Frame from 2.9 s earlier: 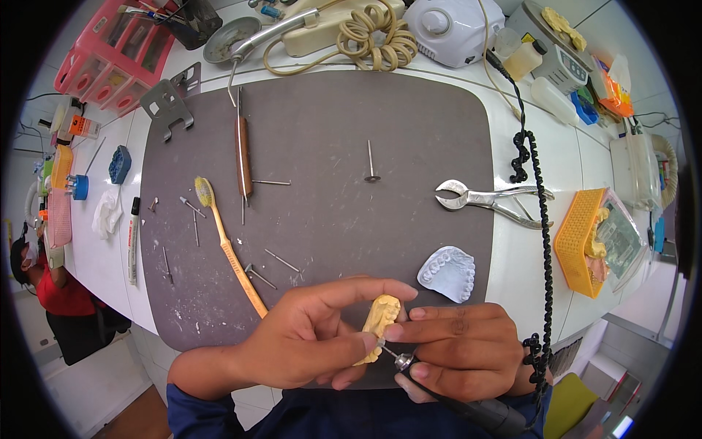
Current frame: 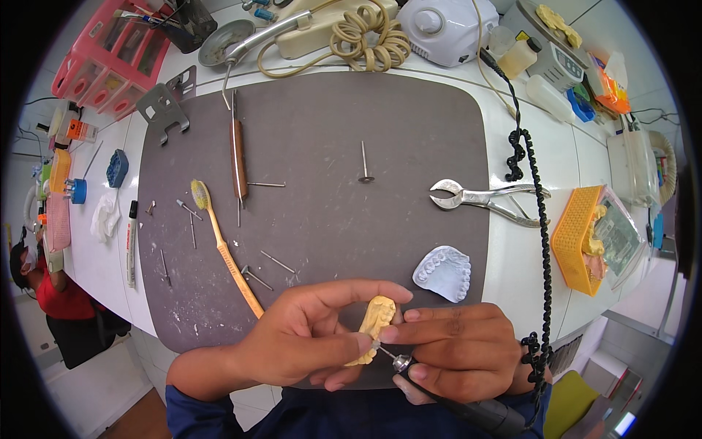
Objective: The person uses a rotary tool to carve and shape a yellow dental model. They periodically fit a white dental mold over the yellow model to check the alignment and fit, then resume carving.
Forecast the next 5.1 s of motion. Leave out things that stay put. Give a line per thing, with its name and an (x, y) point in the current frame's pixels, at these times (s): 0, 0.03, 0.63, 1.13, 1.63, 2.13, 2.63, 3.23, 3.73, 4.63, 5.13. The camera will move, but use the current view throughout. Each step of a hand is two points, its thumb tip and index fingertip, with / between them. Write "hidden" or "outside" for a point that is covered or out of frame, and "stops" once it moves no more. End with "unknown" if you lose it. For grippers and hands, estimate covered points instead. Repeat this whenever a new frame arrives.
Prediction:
yellow dental model: (374, 326) (374, 326) (374, 328) (375, 328) (374, 326) (374, 326) (374, 326) (371, 360) (351, 318) (361, 330) (358, 330)
black rotary tool handpiece: (465, 404) (465, 404) (467, 404) (463, 403) (460, 403) (460, 401) (462, 401) (503, 362) (525, 240) (524, 340) (461, 395)
left hand: (370, 342)/(397, 294) (370, 343)/(395, 296) (371, 346)/(396, 297) (365, 346)/(400, 295) (367, 344)/(400, 294) (364, 343)/(401, 293) (365, 344)/(401, 293) (361, 371)/(399, 332) (350, 331)/(353, 278) (354, 343)/(379, 297) (357, 336)/(356, 300)
right hand: (407, 367)/(419, 368) (407, 367)/(419, 368) (397, 380)/(426, 370) (396, 378)/(424, 371) (397, 375)/(422, 370) (394, 376)/(419, 371) (395, 375)/(419, 368) (433, 361)/(466, 335) (452, 285)/(474, 304) (439, 383)/(451, 341) (395, 370)/(412, 358)

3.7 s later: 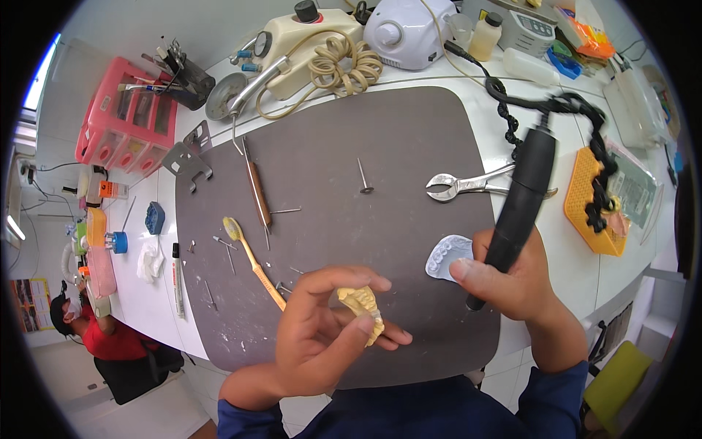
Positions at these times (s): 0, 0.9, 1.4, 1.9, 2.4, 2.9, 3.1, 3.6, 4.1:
yellow dental model: (364, 311) (375, 321) stops
black rotary tool handpiece: (518, 214) (528, 312) (477, 375) (471, 376) (469, 377) stops
left hand: (366, 323)/(359, 275) (371, 333)/(386, 290) (375, 328)/(363, 293) (375, 329)/(364, 294) (377, 330)/(364, 295) (377, 329)/(366, 295) stops
right hand: (452, 270)/(483, 285) (450, 362)/(453, 320) (413, 356)/(422, 341) (409, 351)/(416, 341) (412, 349)/(416, 336) (409, 346)/(418, 341) stops

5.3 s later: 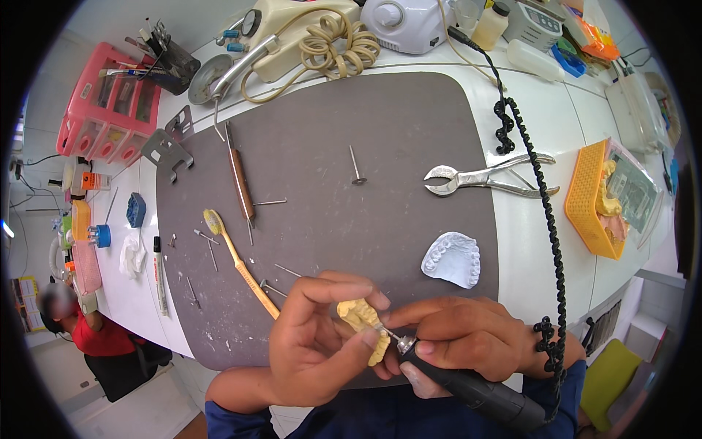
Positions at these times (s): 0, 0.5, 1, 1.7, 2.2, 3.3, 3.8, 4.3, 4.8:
left hand: (371, 333)/(362, 285) (371, 335)/(364, 291) (370, 332)/(367, 268) (371, 331)/(380, 281) (372, 331)/(381, 282) (374, 335)/(380, 288) stops

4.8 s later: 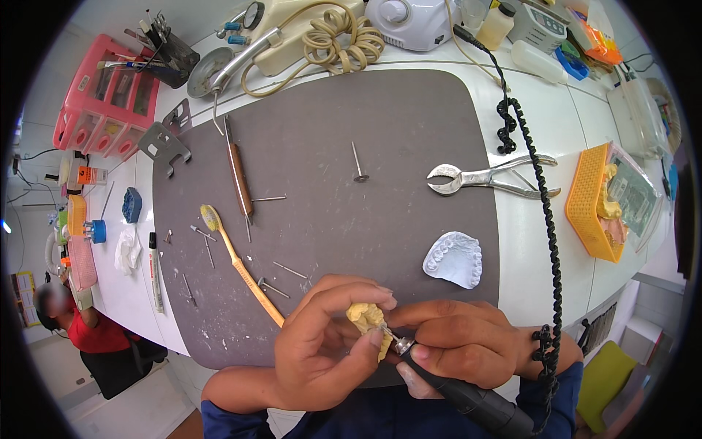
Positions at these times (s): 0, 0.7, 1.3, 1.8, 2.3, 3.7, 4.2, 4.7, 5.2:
yellow dental model: (371, 325) (373, 326) (372, 328) (373, 321) (373, 302) (337, 276) (374, 300) (375, 285) (370, 299)
white dental mold: (453, 259) (453, 259) (453, 259) (453, 259) (453, 259) (455, 233) (411, 278) (402, 273) (422, 316)
black rotary tool handpiece: (465, 395) (469, 395) (471, 396) (543, 329) (517, 180) (526, 181) stops
left hand: (374, 334)/(383, 292) (376, 335)/(384, 294) (376, 337)/(386, 297) (372, 337)/(384, 277) (373, 322)/(382, 246) (296, 233)/(370, 293) (335, 243)/(401, 319) (334, 248)/(409, 282) (343, 240)/(389, 314)
right hand: (406, 357)/(420, 352) (404, 360)/(423, 350) (406, 359)/(424, 353) (454, 316)/(479, 299) (496, 208)/(521, 234) (462, 285)/(431, 190) (417, 334)/(402, 227) (400, 327)/(386, 227) (426, 348)/(393, 293)

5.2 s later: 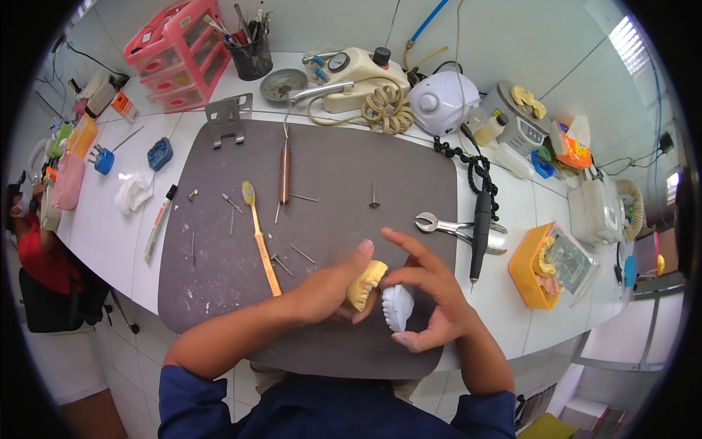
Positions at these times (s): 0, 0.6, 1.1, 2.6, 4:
yellow dental model: (365, 283) (383, 264) (382, 271) (384, 272) (385, 276)
white dental mold: (397, 307) (409, 287) (403, 270) stops
left hand: (364, 233)/(371, 304) (373, 260)/(379, 276) (376, 278)/(384, 279) (381, 284)/(385, 277) (387, 296)/(372, 276)
right hand: (397, 332)/(387, 277) (409, 319)/(397, 255) (397, 305)/(409, 235) (394, 309)/(402, 240) (397, 310)/(394, 247)

